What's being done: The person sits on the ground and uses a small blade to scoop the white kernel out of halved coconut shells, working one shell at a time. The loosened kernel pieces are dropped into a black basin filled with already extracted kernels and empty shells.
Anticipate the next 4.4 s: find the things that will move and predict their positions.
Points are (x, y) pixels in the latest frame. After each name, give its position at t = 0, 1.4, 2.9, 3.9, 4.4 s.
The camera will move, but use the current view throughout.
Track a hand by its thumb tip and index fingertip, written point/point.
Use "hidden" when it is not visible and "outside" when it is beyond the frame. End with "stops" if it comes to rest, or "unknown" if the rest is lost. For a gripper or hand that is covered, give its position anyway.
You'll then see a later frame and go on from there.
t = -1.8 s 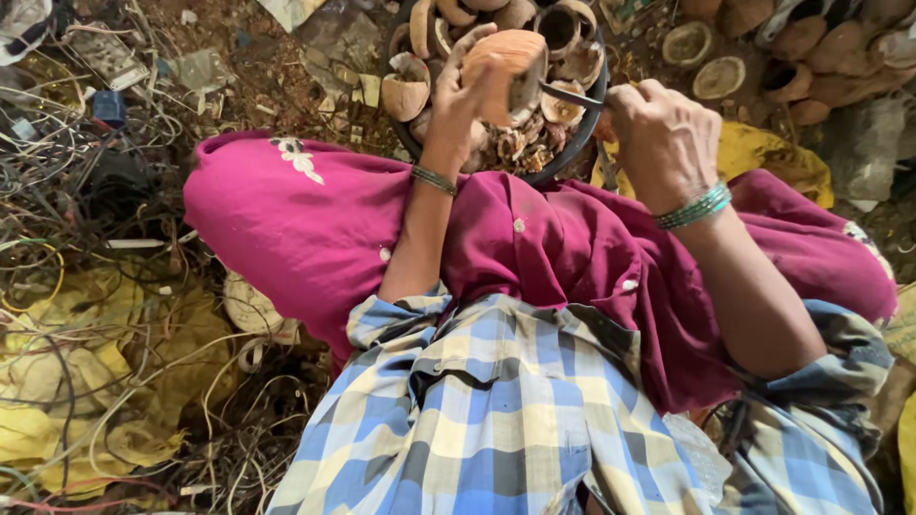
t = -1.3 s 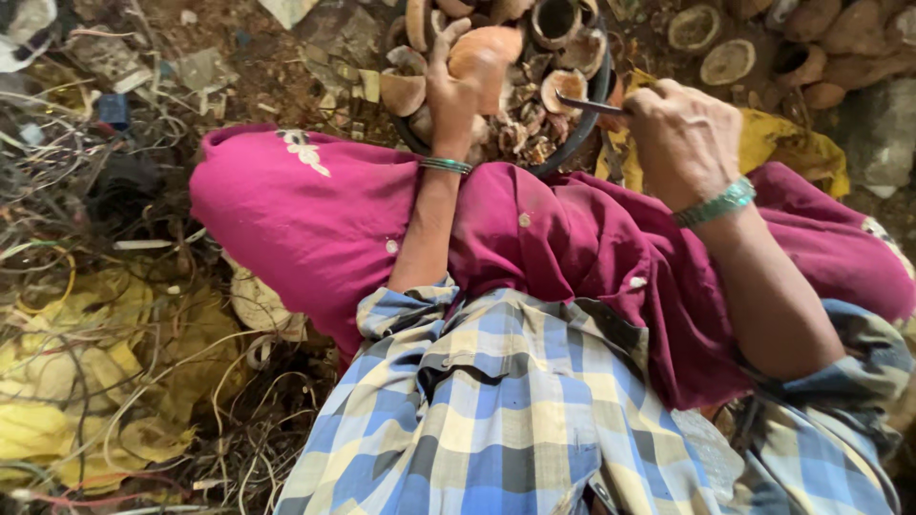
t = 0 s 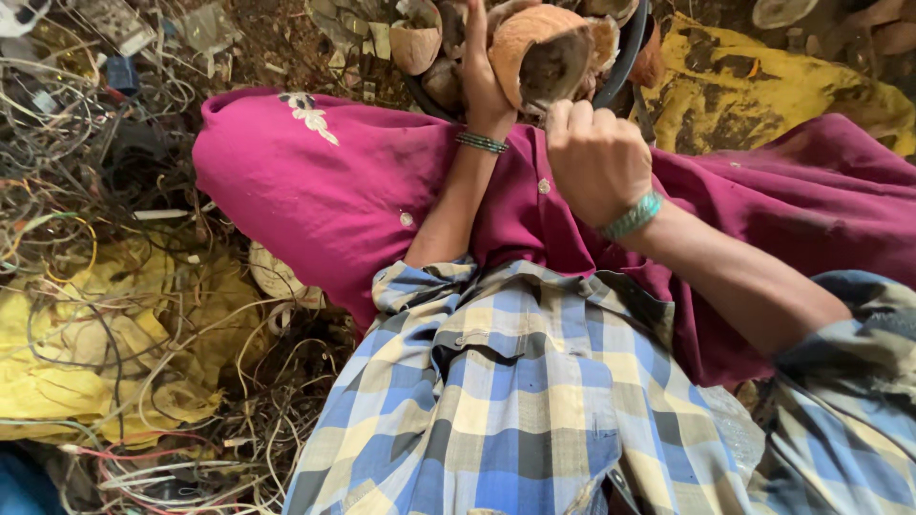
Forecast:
brown coconut shell half: (542, 59) (536, 79) (523, 57) (517, 57) (511, 47)
small curved metal blade: hidden hidden (574, 63) (530, 101) (527, 86)
left hand: (468, 8)/(527, 5) (476, 18)/(535, 9) (437, 3)/outside (417, 18)/outside (410, 12)/outside
right hand: (563, 118)/(577, 124) (578, 143)/(583, 152) (595, 62)/(605, 85) (569, 99)/(579, 123) (556, 96)/(563, 105)

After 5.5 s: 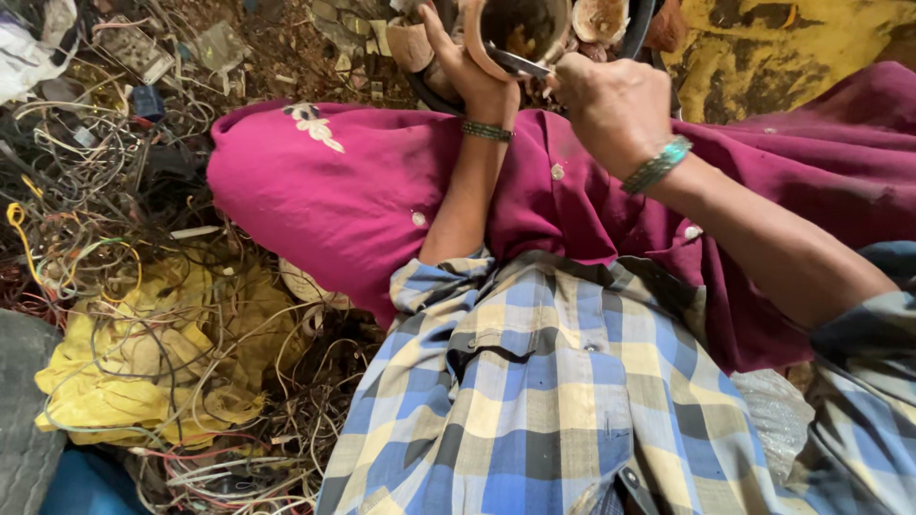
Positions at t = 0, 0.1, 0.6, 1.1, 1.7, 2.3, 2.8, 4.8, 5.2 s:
brown coconut shell half: (517, 31) (528, 29) (522, 52) (513, 28) (507, 34) (509, 37) (487, 24) outside (492, 24)
small curved metal blade: (524, 64) (536, 58) (543, 100) (524, 70) (526, 63) (521, 80) (518, 58) hidden (546, 49)
left hand: (449, 7)/outside (440, 19)/outside (465, 14)/outside (429, 3)/outside outside (433, 8)/outside (423, 6)/outside outside outside
right hand: (548, 72)/(572, 85) (566, 58)/(581, 76) (586, 100)/(589, 100) (557, 74)/(572, 93) (562, 68)/(573, 79) (552, 87)/(558, 92) (531, 65)/(533, 92) (557, 61)/(563, 60) (586, 53)/(605, 64)

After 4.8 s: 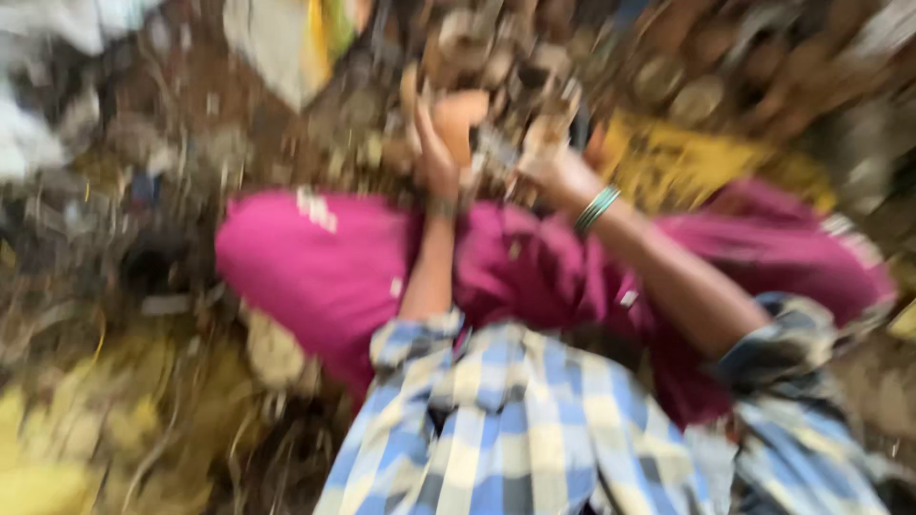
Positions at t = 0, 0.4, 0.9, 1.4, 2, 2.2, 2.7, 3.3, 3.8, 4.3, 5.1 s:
brown coconut shell half: (459, 124) (463, 144) (464, 134) (459, 131) (462, 130) (462, 128) (484, 104) (477, 113) (477, 134) (492, 163) (502, 169)
small curved metal blade: hidden (505, 163) (511, 174) (521, 146) (511, 154) (511, 152) (526, 120) (535, 141) (542, 160) (513, 203) (513, 204)
left hand: (438, 106)/(414, 74) (379, 117)/(428, 83) (471, 148)/(396, 103) (400, 103)/(442, 98) (390, 107)/(437, 84) (400, 111)/(446, 88) (451, 101)/(458, 77) (419, 95)/(456, 69) (414, 114)/(455, 94) (432, 119)/(490, 129) (461, 129)/(503, 126)
right hand: (514, 174)/(518, 174) (536, 167)/(550, 175) (559, 177)/(559, 188) (559, 156)/(563, 158) (542, 163)/(552, 163) (543, 165)/(548, 162) (564, 148)/(557, 139) outside (580, 173)/(584, 171) (546, 204)/(570, 214) (546, 200)/(573, 213)

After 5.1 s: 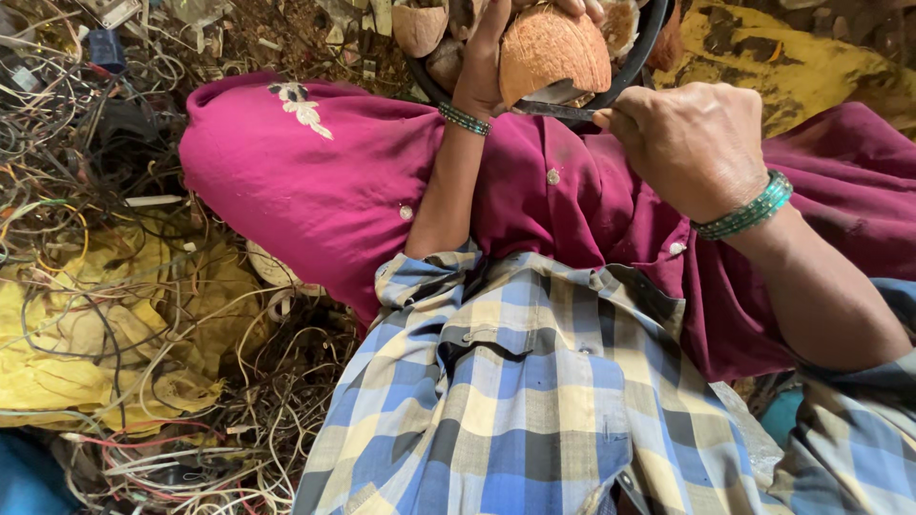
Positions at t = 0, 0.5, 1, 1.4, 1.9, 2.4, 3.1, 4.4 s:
brown coconut shell half: (555, 60) (545, 56) (535, 18) (558, 39) (551, 17) outside (536, 43) (553, 54)
small curved metal blade: (563, 112) (554, 108) (561, 58) (566, 72) hidden hidden (557, 106) (561, 107)
left hand: outside (526, 6)/outside outside outside outside outside outside outside/(566, 1)
right hand: (606, 111)/(636, 131) (596, 104)/(619, 130) (610, 70)/(613, 65) (609, 76)/(611, 87) (578, 45)/(592, 54) (618, 32)/(628, 39) (591, 111)/(624, 123) (604, 108)/(634, 129)

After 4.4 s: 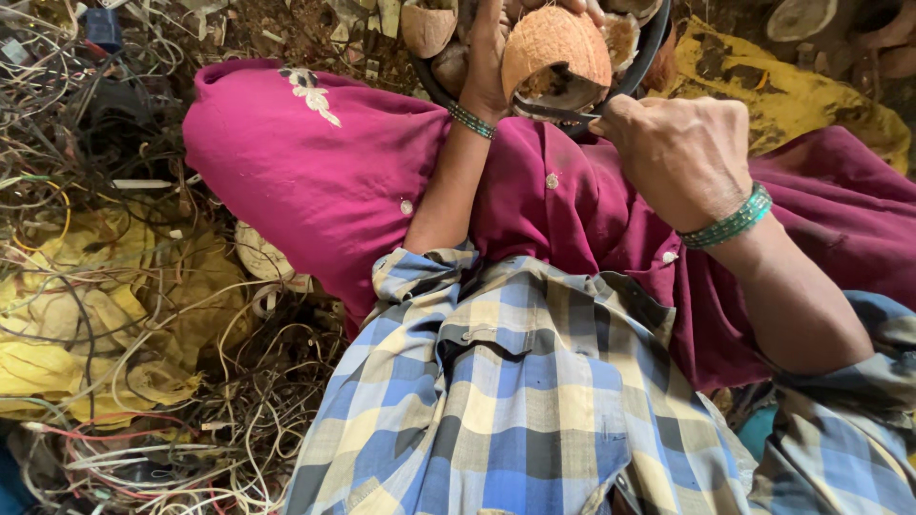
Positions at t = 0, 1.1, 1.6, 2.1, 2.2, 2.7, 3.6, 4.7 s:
brown coconut shell half: (557, 63) (546, 47) (519, 4) outside outside (535, 21) (498, 41) (499, 15)
small curved metal blade: (563, 114) (558, 84) outside outside (665, 0) (580, 80) (557, 52) (563, 54)
left hand: outside/(572, 13) outside outside outside outside outside outside outside
right hand: (604, 117)/(632, 140) (596, 96)/(599, 97) outside outside outside (620, 96)/(645, 103) (554, 84)/(572, 87) (599, 71)/(601, 78)

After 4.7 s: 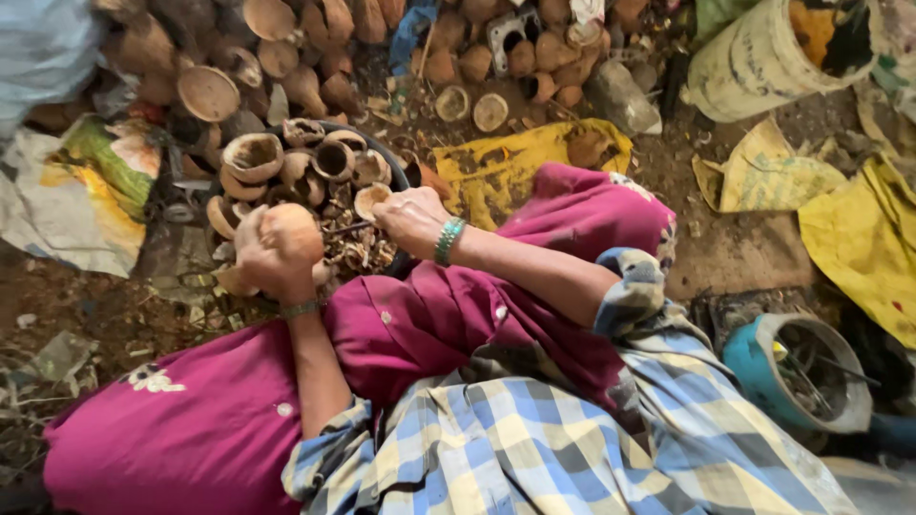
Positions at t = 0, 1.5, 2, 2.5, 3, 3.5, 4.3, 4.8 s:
brown coconut shell half: (291, 235) (322, 201) (295, 240) (281, 247) (290, 246) (294, 247) (299, 244) (310, 233)
small curved metal blade: (355, 226) (341, 159) (331, 198) (330, 247) (341, 258) (342, 259) (347, 248) (371, 237)
left hand: (260, 218)/(256, 206) (275, 239)/(299, 204) (224, 251)/(264, 205) (196, 266)/(232, 208) (213, 255)/(248, 215) (220, 251)/(255, 216) (224, 241)/(257, 208) (228, 236)/(286, 210)
right hand: (386, 219)/(392, 222) (367, 206)/(367, 200) (352, 223)/(345, 224) (372, 242)/(365, 234) (370, 251)/(400, 242) (389, 249)/(370, 242) (385, 232)/(387, 230) (394, 228)/(414, 224)

